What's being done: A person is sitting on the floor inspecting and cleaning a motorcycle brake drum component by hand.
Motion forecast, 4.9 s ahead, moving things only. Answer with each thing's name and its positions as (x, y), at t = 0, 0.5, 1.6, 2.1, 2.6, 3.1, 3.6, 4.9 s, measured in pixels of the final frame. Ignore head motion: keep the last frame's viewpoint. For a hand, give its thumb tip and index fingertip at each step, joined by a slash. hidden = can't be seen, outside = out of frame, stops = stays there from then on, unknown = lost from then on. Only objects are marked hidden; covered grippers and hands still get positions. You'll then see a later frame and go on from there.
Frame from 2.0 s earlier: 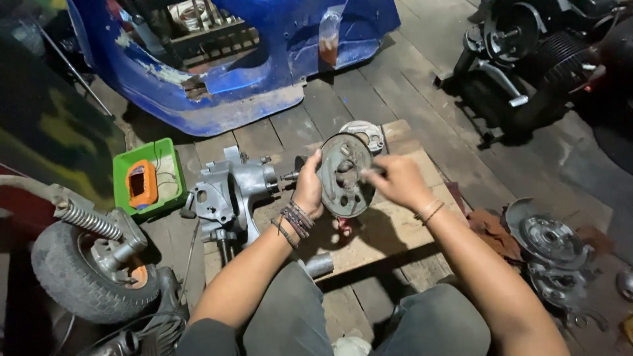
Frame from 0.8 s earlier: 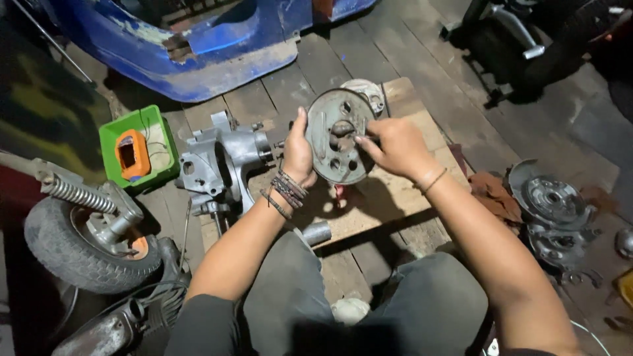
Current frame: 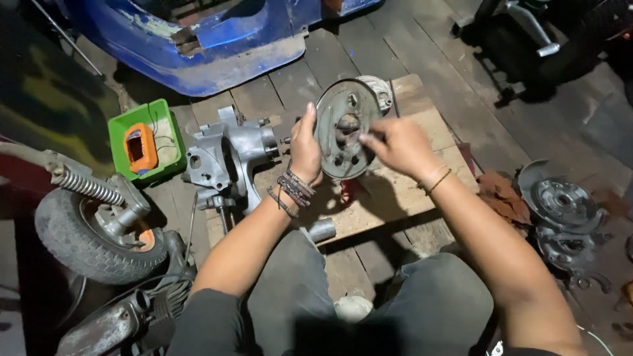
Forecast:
round grey-green brake backing plate: (347, 129) (339, 113) (346, 126) (346, 123) (346, 121) (340, 119) stops
small dark-handled scraping tool: (373, 135) (400, 113) (388, 118) (384, 127) (384, 120) (367, 134) stops
left hand: (309, 102)/(330, 111) (294, 97)/(310, 96) (300, 105)/(316, 100) (302, 104)/(317, 99) (300, 103)/(314, 101) (288, 103)/(303, 101) (291, 103)/(303, 92) (294, 104)/(307, 100)
right hand: (366, 141)/(372, 139) (392, 117)/(398, 115) (383, 124)/(392, 117) (379, 132)/(384, 124) (383, 126)/(385, 119) (364, 141)/(375, 136) stops

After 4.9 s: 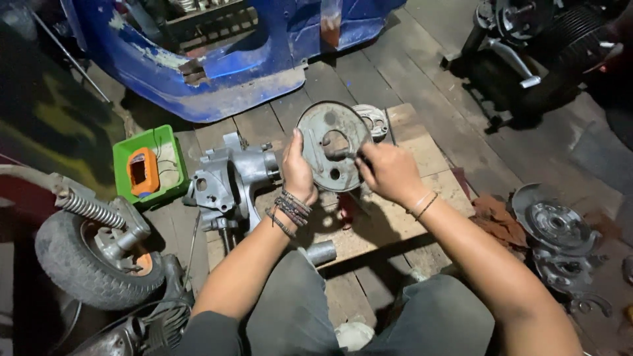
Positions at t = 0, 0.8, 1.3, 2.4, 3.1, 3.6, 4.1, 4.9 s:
round grey-green brake backing plate: (333, 146) (334, 145) (332, 145) (332, 143) (334, 147) (339, 145) (336, 150) (344, 155)
small dark-handled scraping tool: (361, 156) (361, 157) (370, 148) (358, 161) (363, 155) (392, 133) (385, 138) (371, 149)
left hand: (293, 131)/(305, 127) (292, 130)/(304, 124) (290, 130)/(299, 124) (285, 128)/(303, 124) (294, 130)/(308, 129) (293, 132)/(308, 126) (298, 129)/(314, 133) (315, 135)/(336, 138)
right hand: (362, 166)/(369, 159) (363, 167)/(368, 162) (372, 159)/(377, 153) (357, 169)/(366, 164) (364, 166)/(371, 158) (386, 137)/(393, 131) (378, 148)/(388, 141) (371, 141)/(372, 143)

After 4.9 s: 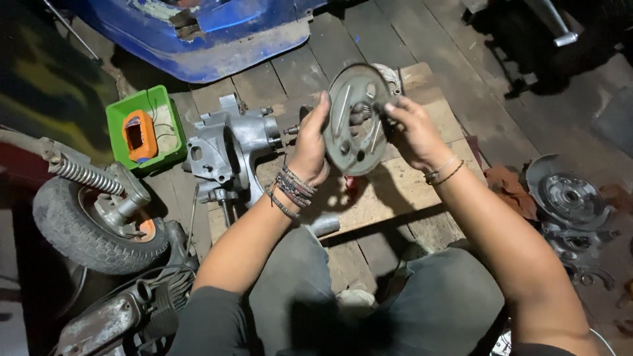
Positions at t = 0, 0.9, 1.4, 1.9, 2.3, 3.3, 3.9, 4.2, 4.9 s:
round grey-green brake backing plate: (356, 120) (361, 96) (365, 104) (363, 104) (359, 100) stops
small dark-handled scraping tool: (386, 113) (405, 100) (396, 109) (395, 109) (368, 122) (379, 113) (382, 115) (374, 120) (381, 117)
left hand: (324, 96)/(347, 100) (335, 100)/(350, 107) (342, 99)/(346, 127) (336, 98)/(342, 126) (339, 101)/(350, 118) (335, 106)/(346, 113) (342, 112)/(352, 108) (342, 111)/(349, 109) (342, 108)/(346, 115)
right hand: (387, 104)/(387, 106) (392, 102)/(397, 100) (386, 112)/(389, 105) (388, 113)/(385, 107) (367, 125)/(365, 124) (376, 117)/(375, 115) (373, 120)/(383, 124) (368, 126)/(379, 131) (372, 123)/(382, 129)

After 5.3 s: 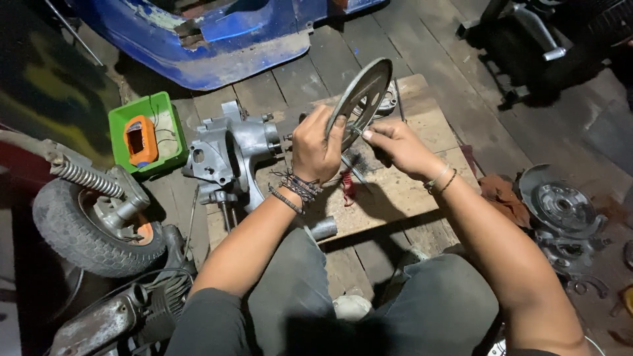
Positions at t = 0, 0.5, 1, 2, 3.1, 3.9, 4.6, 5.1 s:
round grey-green brake backing plate: (360, 105) (363, 107) (360, 114) (348, 114) (346, 117) stops
small dark-handled scraping tool: (364, 133) (384, 122) (383, 128) (383, 121) (362, 133) (372, 133) (369, 135) (370, 139)
left hand: (341, 116)/(345, 120) (341, 118)/(350, 121) (341, 110)/(349, 117) (330, 107)/(336, 118) (323, 112)/(330, 121) (333, 113)/(343, 120) stops
right hand: (367, 132)/(375, 147) (374, 126)/(385, 134) (381, 137)/(388, 134) (379, 125)/(377, 117) (366, 136)/(359, 132) (370, 137)/(366, 131) (369, 147)/(374, 138) (371, 148)/(375, 141)

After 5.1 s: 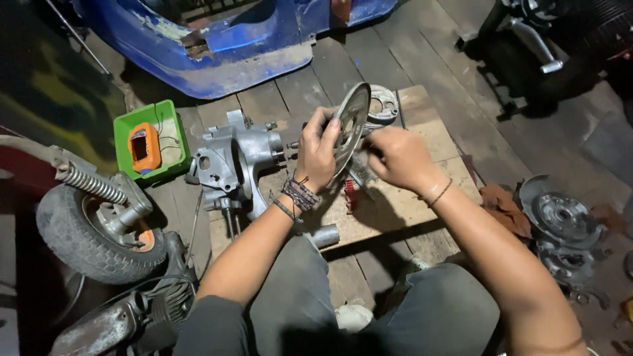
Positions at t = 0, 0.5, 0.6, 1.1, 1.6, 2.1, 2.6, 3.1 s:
small dark-handled scraping tool: (370, 146) (379, 131) (375, 136) (366, 154) (372, 141) (364, 154) (377, 129) (369, 152)
right hand: (371, 156)/(375, 148) (379, 141)/(376, 130) (377, 145)/(372, 132) (365, 164)/(366, 152) (374, 151)/(373, 141) (368, 161)/(361, 150) (376, 135)/(373, 126) (370, 161)/(364, 154)

